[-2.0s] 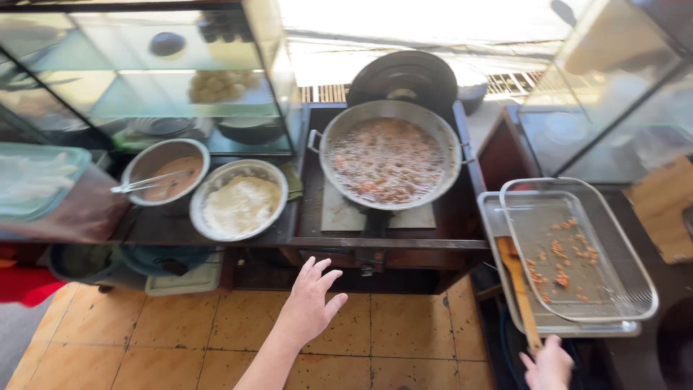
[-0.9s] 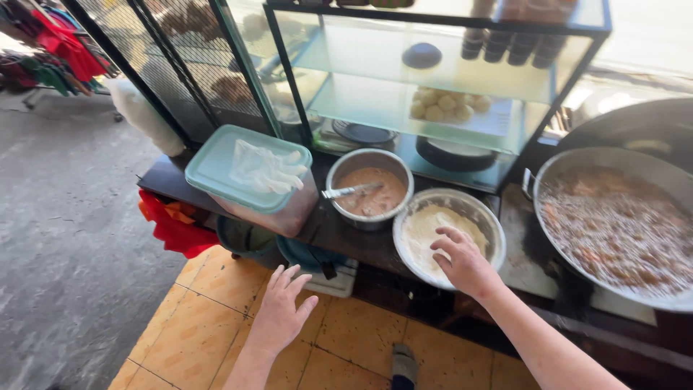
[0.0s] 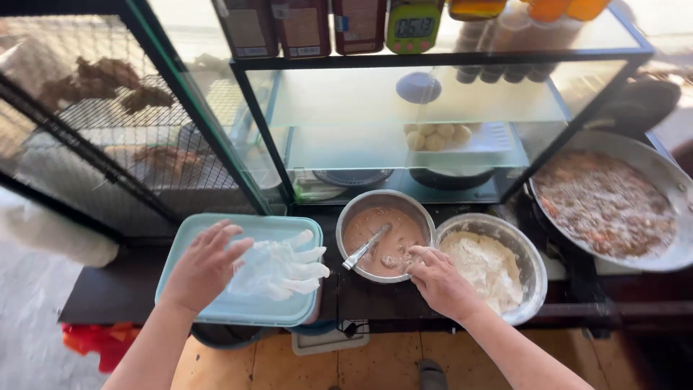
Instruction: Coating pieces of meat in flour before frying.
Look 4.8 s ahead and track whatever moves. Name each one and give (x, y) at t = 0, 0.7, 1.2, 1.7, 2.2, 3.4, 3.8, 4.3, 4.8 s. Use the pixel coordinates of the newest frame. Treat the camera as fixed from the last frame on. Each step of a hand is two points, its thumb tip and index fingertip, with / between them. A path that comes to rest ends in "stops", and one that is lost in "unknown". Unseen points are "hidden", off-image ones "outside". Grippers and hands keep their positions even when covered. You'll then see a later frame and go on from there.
left hand: (242, 262)/(249, 243) (360, 213)/(363, 203) (464, 229)/(460, 221) (485, 257)/(488, 250) (464, 273)/(464, 271) (471, 293)/(468, 297) (467, 289)/(461, 294) (483, 272)/(477, 262) (490, 271)/(484, 266)
right hand: (413, 281)/(410, 275) (447, 284)/(442, 275) (495, 254)/(488, 239) (470, 249)/(461, 243) (483, 239)/(467, 231) (502, 251)/(470, 214) (508, 217)/(478, 213) (481, 217)/(469, 212) (461, 229)/(465, 213)

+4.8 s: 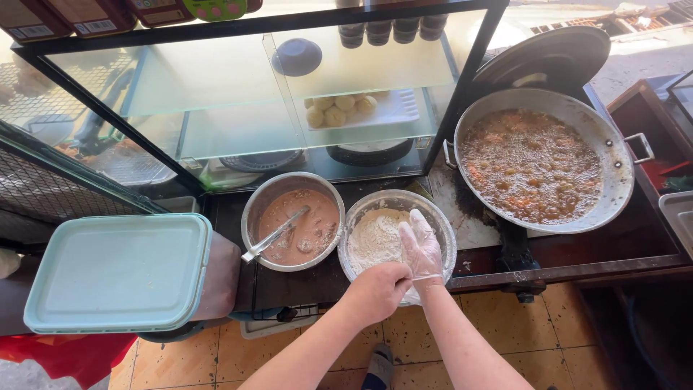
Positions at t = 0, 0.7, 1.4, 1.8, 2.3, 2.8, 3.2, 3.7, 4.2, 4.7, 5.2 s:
left hand: (411, 290)/(407, 283) (423, 306)/(409, 313) (416, 254)/(406, 250) (424, 280)/(411, 260) (414, 290)/(420, 287) (383, 311)/(384, 299) (309, 289)/(317, 284) (311, 278)/(318, 271) (313, 267)/(318, 259) (322, 266)/(326, 256) (326, 269)/(330, 260)
right hand: (402, 233)/(413, 215) (393, 239)/(399, 216) (400, 237)/(406, 217) (384, 250)/(393, 224) (374, 255)/(378, 234) (406, 242)/(405, 226) (363, 261)/(360, 247) (386, 243)/(381, 235) (408, 219)/(409, 216) (406, 230)/(411, 231) (391, 265)/(399, 255)

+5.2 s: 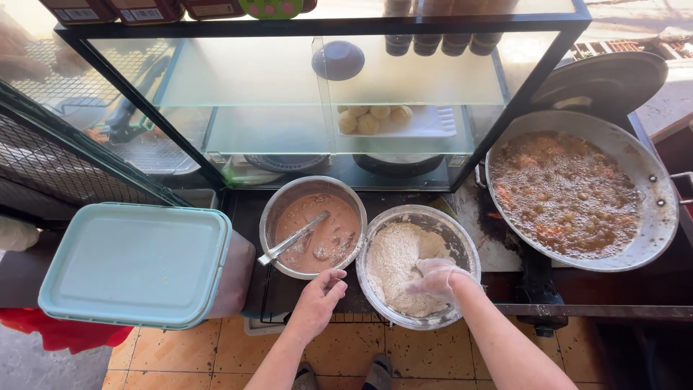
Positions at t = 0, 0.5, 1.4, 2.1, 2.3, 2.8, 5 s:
left hand: (342, 286)/(346, 276) (333, 285)/(338, 274) (329, 287)/(334, 276) (330, 286)/(335, 276) (326, 285)/(332, 275) (325, 286)/(330, 277) (418, 318)/(415, 326)
right hand: (408, 288)/(417, 276) (430, 258)/(437, 267) (426, 250)/(435, 245) (409, 234)/(419, 229) (395, 237)/(404, 237) (420, 281)/(415, 271) (427, 259)/(433, 244)

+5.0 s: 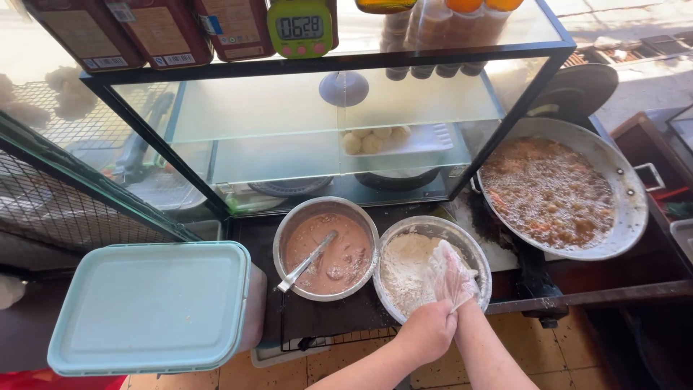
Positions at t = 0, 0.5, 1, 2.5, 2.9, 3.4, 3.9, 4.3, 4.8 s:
metal tongs: (306, 262) (306, 262) (317, 249) (307, 255) (309, 248) (312, 267) (318, 261) (305, 257) (316, 260)
left hand: (452, 315)/(449, 324) (414, 300)/(410, 281) (302, 265)/(297, 264) (287, 260)/(285, 264) (289, 262)/(289, 264) (287, 272)/(282, 280) (298, 266)/(292, 272) (280, 270)/(278, 275) (296, 277)/(297, 278)
right hand: (438, 262)/(441, 246) (439, 256)/(436, 248) (434, 265)/(432, 263) (428, 265)/(430, 262) (425, 262)/(426, 259) (426, 268)/(427, 265) (424, 271)/(425, 268) (427, 274)/(427, 271) (429, 275)/(429, 272)

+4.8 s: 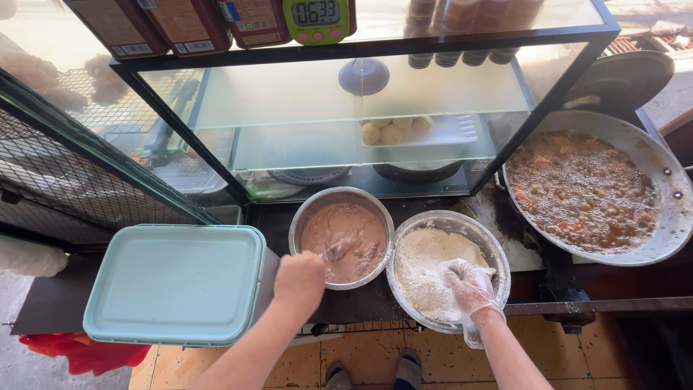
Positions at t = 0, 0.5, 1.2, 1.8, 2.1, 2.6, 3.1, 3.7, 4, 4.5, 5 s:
metal tongs: (329, 253) (321, 266) (319, 251) (313, 227) (321, 234) (313, 235) (312, 235) (314, 240) (320, 241) (319, 242) (318, 249)
piece of battered meat: (341, 247) (343, 248) (345, 250) (344, 209) (352, 213) (340, 213) (338, 209) (338, 210) (340, 215) (340, 215) (335, 224)
left hand: (308, 269)/(309, 270) (296, 268)/(298, 273) (297, 254)/(298, 255) (295, 245)/(295, 241) (309, 251)/(306, 255) (299, 253)/(293, 261) (299, 254)/(295, 248) (305, 262)/(300, 254) (310, 265)/(303, 257) (310, 263)/(304, 257) (306, 270)/(303, 275)
right hand: (445, 277)/(445, 272) (443, 275)/(443, 272) (440, 274)/(441, 271) (440, 272)/(441, 268) (440, 273)/(441, 269) (440, 274)/(441, 270) (451, 264)/(451, 264) (460, 267)/(456, 267) (464, 268)/(458, 268) (465, 262)/(457, 261) (468, 261)/(459, 256)

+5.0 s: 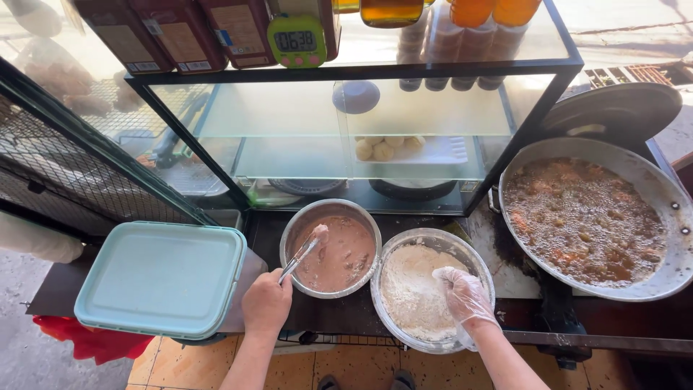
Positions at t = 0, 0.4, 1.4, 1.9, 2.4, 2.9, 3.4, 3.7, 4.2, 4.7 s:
metal tongs: (299, 257) (300, 254) (337, 251) (319, 254) (314, 254) (312, 254) (312, 257) (311, 256) (307, 260) (304, 262)
piece of battered meat: (321, 234) (326, 230) (420, 267) (422, 264) hidden hidden hidden hidden hidden hidden
left hand: (285, 277)/(282, 281) (286, 273)/(283, 276) (318, 265)/(311, 269) (301, 269)/(295, 275) (296, 266)/(290, 273) (292, 268)/(290, 272) (293, 270)/(291, 275) (291, 270)/(290, 275) (288, 275)/(286, 280) (286, 275)/(285, 280)
right hand: (447, 281)/(439, 275) (447, 275)/(442, 269) (431, 297)/(413, 289) (402, 299)/(404, 288) (430, 262)/(428, 262) (411, 269)/(418, 272) (395, 275)/(405, 276) (394, 277)/(397, 277) (401, 278)/(396, 258) (434, 274)/(436, 275)

